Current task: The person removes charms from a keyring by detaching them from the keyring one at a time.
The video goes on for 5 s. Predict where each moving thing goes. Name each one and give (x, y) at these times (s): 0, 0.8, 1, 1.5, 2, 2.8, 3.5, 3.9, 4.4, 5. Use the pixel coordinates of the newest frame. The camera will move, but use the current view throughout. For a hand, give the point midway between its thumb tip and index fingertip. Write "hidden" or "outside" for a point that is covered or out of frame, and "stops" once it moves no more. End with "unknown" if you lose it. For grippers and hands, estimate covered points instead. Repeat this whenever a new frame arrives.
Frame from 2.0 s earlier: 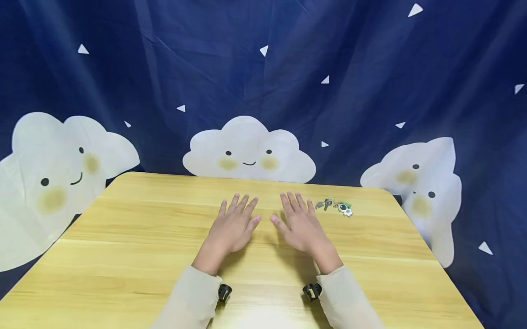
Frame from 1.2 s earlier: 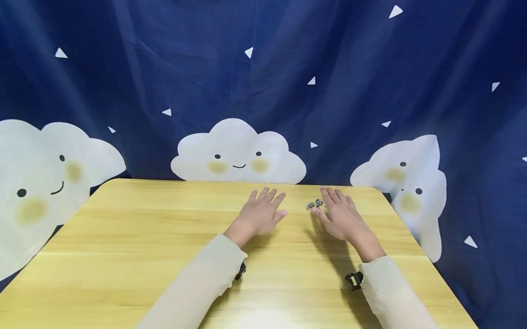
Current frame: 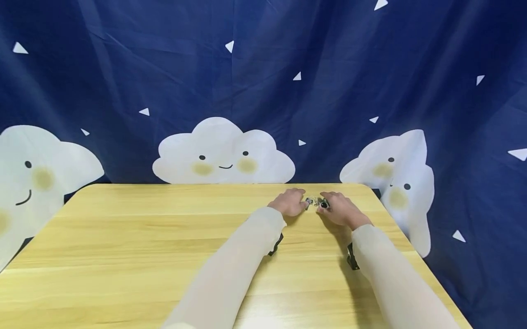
keyring with white and grey charms: (316, 202) (316, 201) (315, 202) (314, 201) (315, 202) (289, 195) (260, 197) (252, 202) stops
small green charm: hidden hidden hidden hidden (317, 202) (296, 192) (264, 194) (259, 196) (259, 200) (262, 200)
left hand: (305, 196) (312, 199) (311, 202) (311, 197) (308, 191) (287, 181) (258, 176) (251, 182) (252, 178) (250, 185)
right hand: (318, 201) (314, 203) (314, 205) (317, 200) (316, 195) (293, 186) (262, 185) stops

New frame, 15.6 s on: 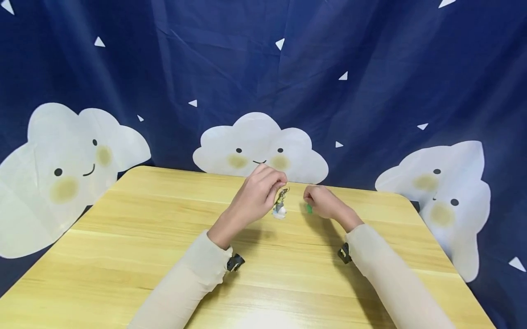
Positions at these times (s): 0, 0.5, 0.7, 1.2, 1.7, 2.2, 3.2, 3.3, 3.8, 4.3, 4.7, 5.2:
keyring with white and grey charms: (280, 202) (279, 202) (281, 203) (281, 203) (281, 203) (281, 203) (283, 204) (284, 204) (286, 205) (288, 207) (294, 209) (295, 205)
left hand: (284, 184) (283, 185) (284, 186) (283, 186) (284, 186) (284, 187) (285, 187) (286, 187) (285, 186) (287, 187) (293, 190) (293, 185)
right hand: (309, 200) (302, 201) (303, 201) (309, 197) (310, 195) (300, 198) (284, 203) (282, 205) (285, 203) (292, 201) (300, 203) (301, 199)

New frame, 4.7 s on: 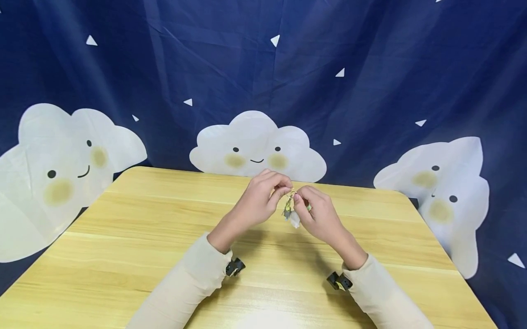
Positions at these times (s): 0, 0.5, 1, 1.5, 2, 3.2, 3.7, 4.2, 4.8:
keyring with white and grey charms: (291, 208) (292, 205) (291, 207) (292, 208) (293, 210) (299, 210) (297, 210) (298, 209) (303, 205)
left hand: (290, 189) (289, 184) (286, 190) (287, 192) (290, 194) (296, 195) (294, 192) (296, 192) (300, 199)
right hand: (297, 202) (298, 198) (299, 200) (302, 201) (304, 202) (308, 200) (306, 204) (307, 202) (311, 198)

